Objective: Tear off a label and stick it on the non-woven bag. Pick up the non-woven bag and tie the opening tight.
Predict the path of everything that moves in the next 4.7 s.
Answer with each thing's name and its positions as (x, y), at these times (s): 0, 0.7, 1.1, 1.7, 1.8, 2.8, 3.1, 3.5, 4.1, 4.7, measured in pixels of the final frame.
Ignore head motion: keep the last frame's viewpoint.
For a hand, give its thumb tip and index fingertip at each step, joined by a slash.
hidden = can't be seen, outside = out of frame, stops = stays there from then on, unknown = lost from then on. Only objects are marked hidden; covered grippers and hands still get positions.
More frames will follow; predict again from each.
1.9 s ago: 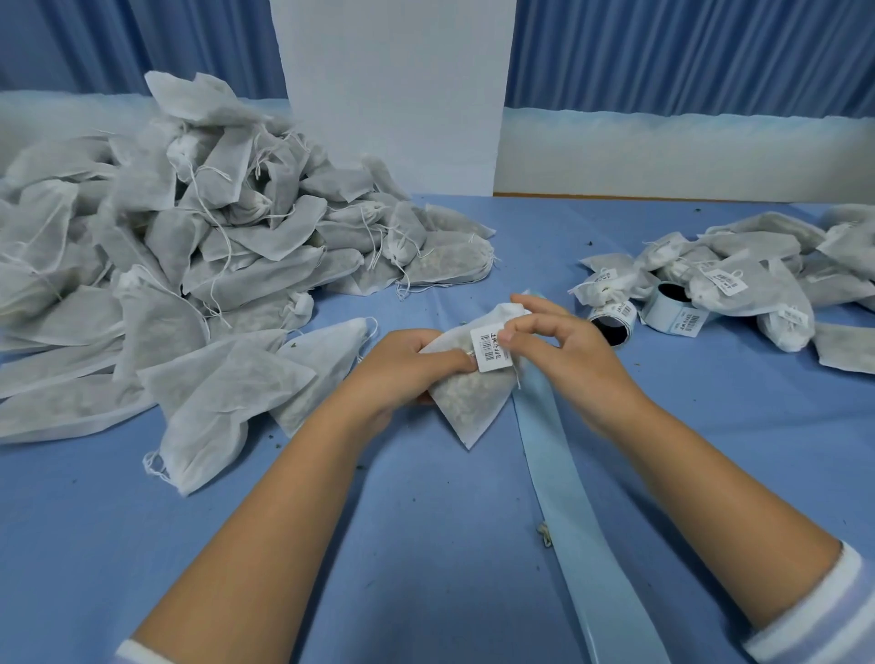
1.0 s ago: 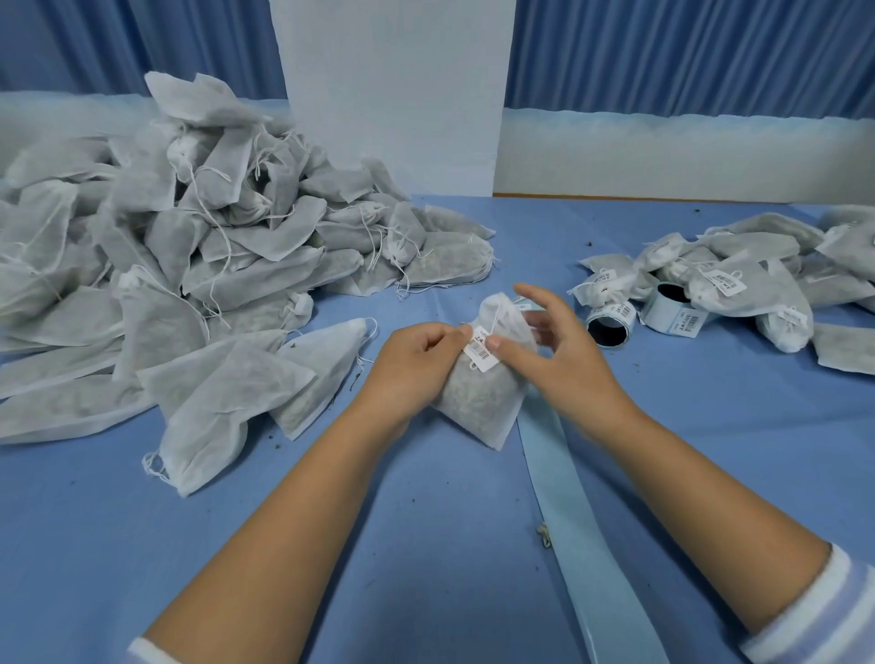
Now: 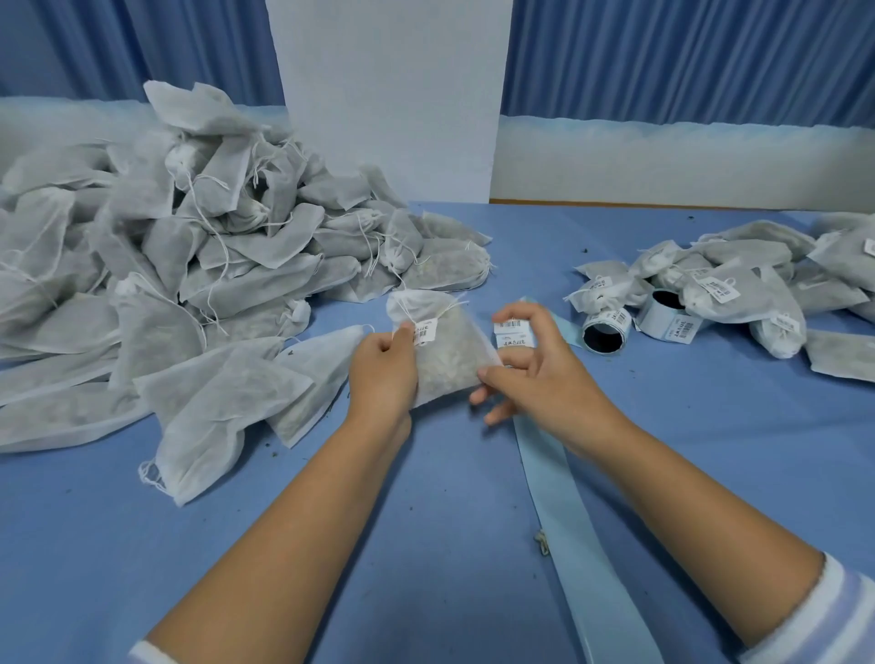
white non-woven bag: (444, 349) (794, 265) stops
white non-woven bag: (317, 378) (295, 399) (352, 369) (434, 359) (439, 365) (437, 397) (410, 404) (431, 417) (427, 412) (429, 420)
left hand: (407, 321)/(406, 350) (359, 351)/(361, 318) (402, 342)/(397, 331) (456, 355)/(471, 341) (481, 359)/(478, 352) (481, 341)/(501, 332) (458, 338)/(471, 327) (487, 364)/(502, 383) (480, 349)/(487, 366) (475, 351)/(470, 367)
right hand: (477, 368)/(485, 330) (502, 350)/(483, 323) (482, 367)/(468, 345) (483, 361)/(483, 364) (478, 365)/(476, 369) (496, 343)/(477, 338) (490, 352)/(479, 353) (493, 353)/(491, 320) (481, 360)/(477, 362) (479, 369)/(491, 341)

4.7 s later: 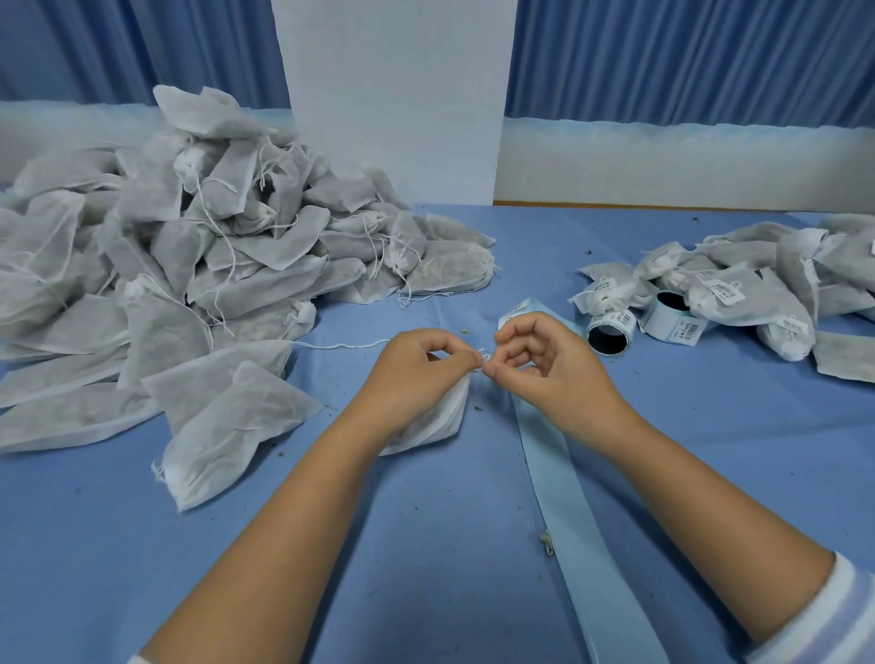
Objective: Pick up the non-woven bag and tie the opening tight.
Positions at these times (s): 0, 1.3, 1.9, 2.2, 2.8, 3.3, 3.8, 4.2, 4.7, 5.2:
white non-woven bag: (435, 420) (436, 419) (432, 414) (432, 416) (433, 425) (436, 428) (443, 430) (441, 424) (459, 392) (470, 387)
left hand: (479, 352)/(474, 368) (482, 356)/(488, 369) (481, 347)/(493, 355) (479, 352)/(490, 364) (477, 364)/(500, 373) (478, 359)/(495, 371) (468, 339)/(480, 355) (472, 383)/(458, 391) (452, 327)/(432, 360) (469, 337)/(464, 346)
right hand: (484, 370)/(496, 342) (494, 367)/(491, 376) (485, 363)/(484, 356) (484, 362)/(485, 362) (497, 344)/(490, 353) (522, 325)/(518, 333) (536, 315)/(525, 326) (550, 306)/(542, 310) (476, 366)/(476, 361) (479, 378)/(475, 375)

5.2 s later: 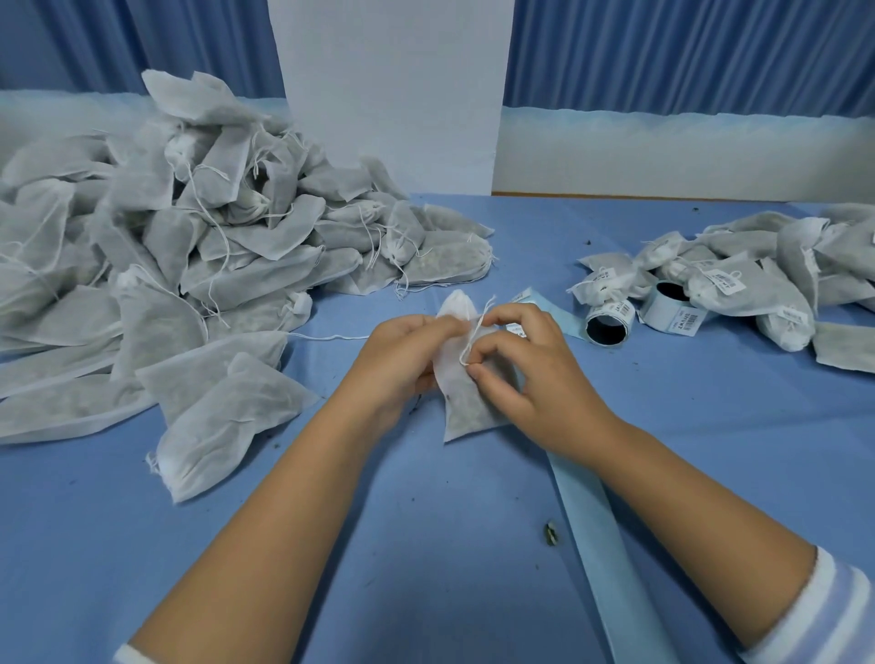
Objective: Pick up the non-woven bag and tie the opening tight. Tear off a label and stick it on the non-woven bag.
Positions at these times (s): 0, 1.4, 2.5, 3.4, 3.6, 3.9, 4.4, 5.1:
white non-woven bag: (468, 378) (460, 386) (469, 382) (474, 375) (455, 375) (459, 393) (466, 396) (476, 379)
white barcode label: hidden (519, 364) (518, 312) (536, 268) (521, 293) (489, 346) (485, 347) (479, 341)
light blue label backing strip: (582, 498) (553, 497) (566, 492) stops
left hand: (467, 327)/(462, 336) (453, 355)/(455, 345) (463, 357)/(461, 347) (480, 359)/(477, 359) (460, 353)/(457, 356) (466, 367)/(473, 364) (493, 355)/(491, 365) (468, 314)/(473, 340)
right hand: (476, 369)/(472, 366) (519, 368)/(521, 349) (522, 316)/(533, 320) (515, 304)/(528, 272) (526, 302)/(527, 301) (495, 343)/(491, 348) (485, 359)/(496, 357) (485, 337)/(476, 339)

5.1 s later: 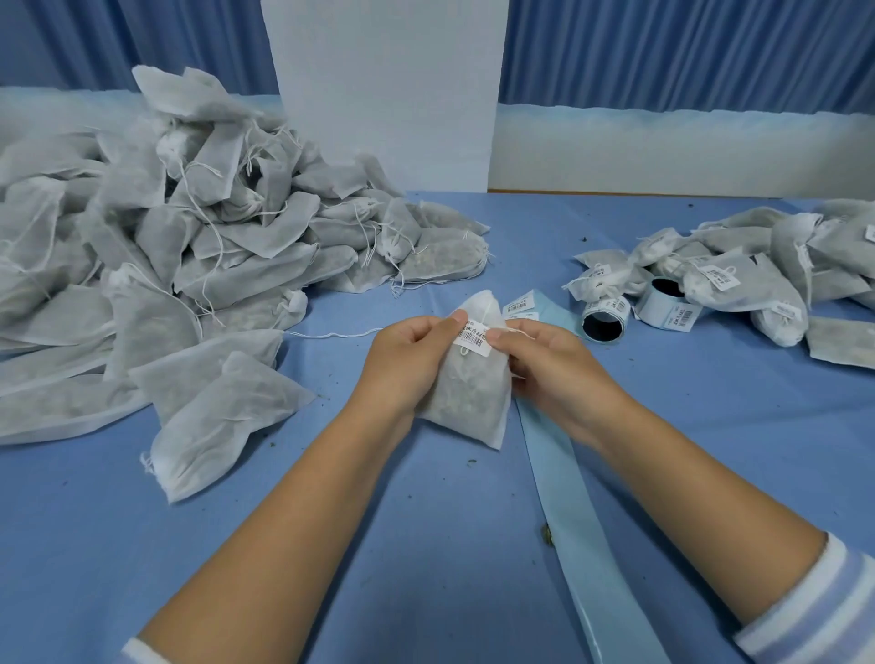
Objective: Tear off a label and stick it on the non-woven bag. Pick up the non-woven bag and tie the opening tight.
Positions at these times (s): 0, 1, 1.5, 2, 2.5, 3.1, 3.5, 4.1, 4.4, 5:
white non-woven bag: (472, 376) (715, 254) stops
white non-woven bag: (221, 419) (221, 419) (221, 419) (213, 381) (268, 358) (482, 357) (446, 381) (411, 407) (399, 422) (412, 410)
left hand: (464, 311)/(468, 337) (400, 310)/(410, 318) (371, 346)/(380, 326) (327, 378)/(332, 349) (353, 339)/(376, 313) (463, 318)/(471, 316) (459, 308)/(464, 334) (469, 341)/(468, 348) (443, 354)/(451, 368) (458, 323)/(470, 308)
right hand: (481, 334)/(472, 336) (525, 314)/(532, 254) (494, 356)/(473, 344) (471, 378)/(449, 366) (472, 373)/(452, 366) (482, 332)/(477, 331) (480, 335)/(484, 322) (477, 346)/(482, 356) (475, 343)/(476, 348) (470, 357)/(454, 356)

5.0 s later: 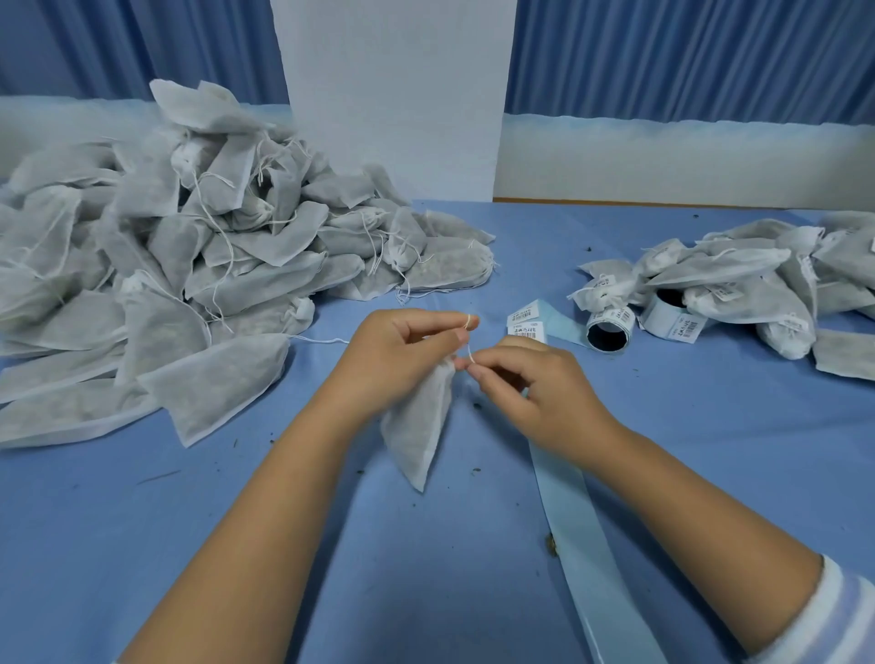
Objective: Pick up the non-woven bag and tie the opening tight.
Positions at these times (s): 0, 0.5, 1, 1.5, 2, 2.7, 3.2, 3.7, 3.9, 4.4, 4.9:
white non-woven bag: (418, 419) (411, 438) (418, 433) (424, 434) (422, 437) (416, 439) (417, 440) (419, 438) (420, 438) (415, 450) (420, 447)
left hand: (463, 332)/(476, 317) (496, 365)/(501, 380) (480, 345)/(488, 355) (482, 344)/(485, 356) (479, 350)/(482, 364) (474, 350)/(476, 364) (486, 351)/(494, 361) (477, 343)/(490, 354) (478, 344)/(491, 354) (478, 360)/(502, 371) (469, 354)/(479, 371)
right hand: (475, 366)/(459, 365) (491, 349)/(480, 340) (483, 356)/(473, 355) (497, 361)/(491, 364) (484, 363)/(486, 342) (486, 360)/(481, 367) (487, 349)/(483, 360) (484, 355)/(482, 352) (481, 354)/(484, 354) (502, 331)/(499, 341) (518, 319)/(510, 330)

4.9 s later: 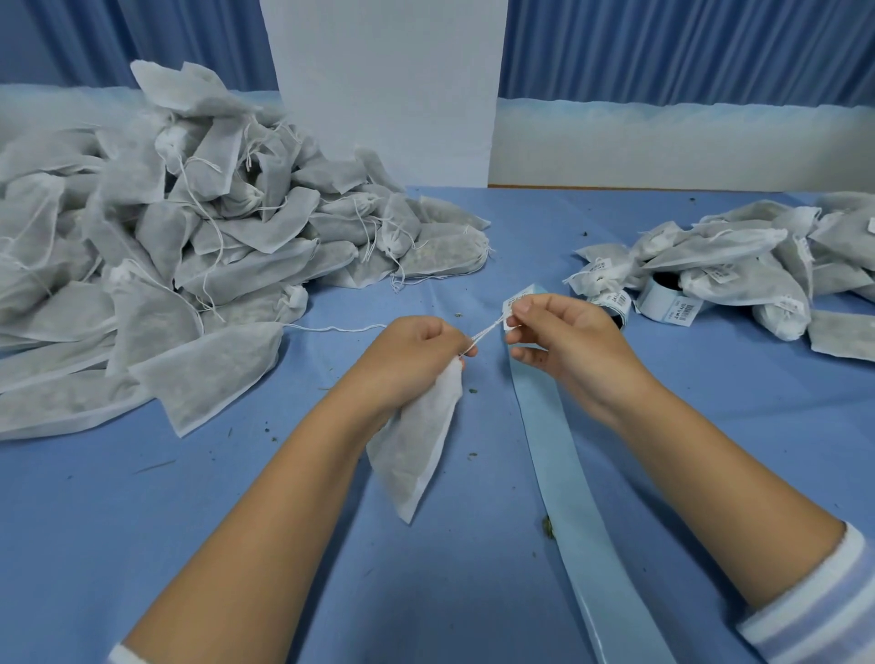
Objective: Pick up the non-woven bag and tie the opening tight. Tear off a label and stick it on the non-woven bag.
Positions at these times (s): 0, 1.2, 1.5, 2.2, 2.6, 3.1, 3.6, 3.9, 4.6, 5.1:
white non-woven bag: (416, 433) (460, 377) (461, 389) (479, 448) stops
white barcode label: (518, 315) (518, 315) (518, 315) (514, 358) (513, 357) (515, 357) (513, 358) (515, 356) (512, 356) (523, 344)
left hand: (465, 339)/(474, 356) (471, 330)/(459, 333) (471, 347)/(459, 362) (500, 400)/(473, 402) (500, 397)/(473, 402) (500, 396)/(474, 401) (500, 394)/(480, 403) (501, 395)/(487, 402) (500, 393)/(478, 400) (501, 394)/(475, 400)
right hand: (514, 303)/(506, 314) (466, 370)/(463, 369) (534, 324)/(521, 310) (516, 363)/(523, 352) (515, 361)/(522, 344) (510, 363)/(515, 343) (496, 364)/(499, 353) (493, 362)/(505, 363) (500, 355)/(506, 365) (526, 324)/(528, 338)

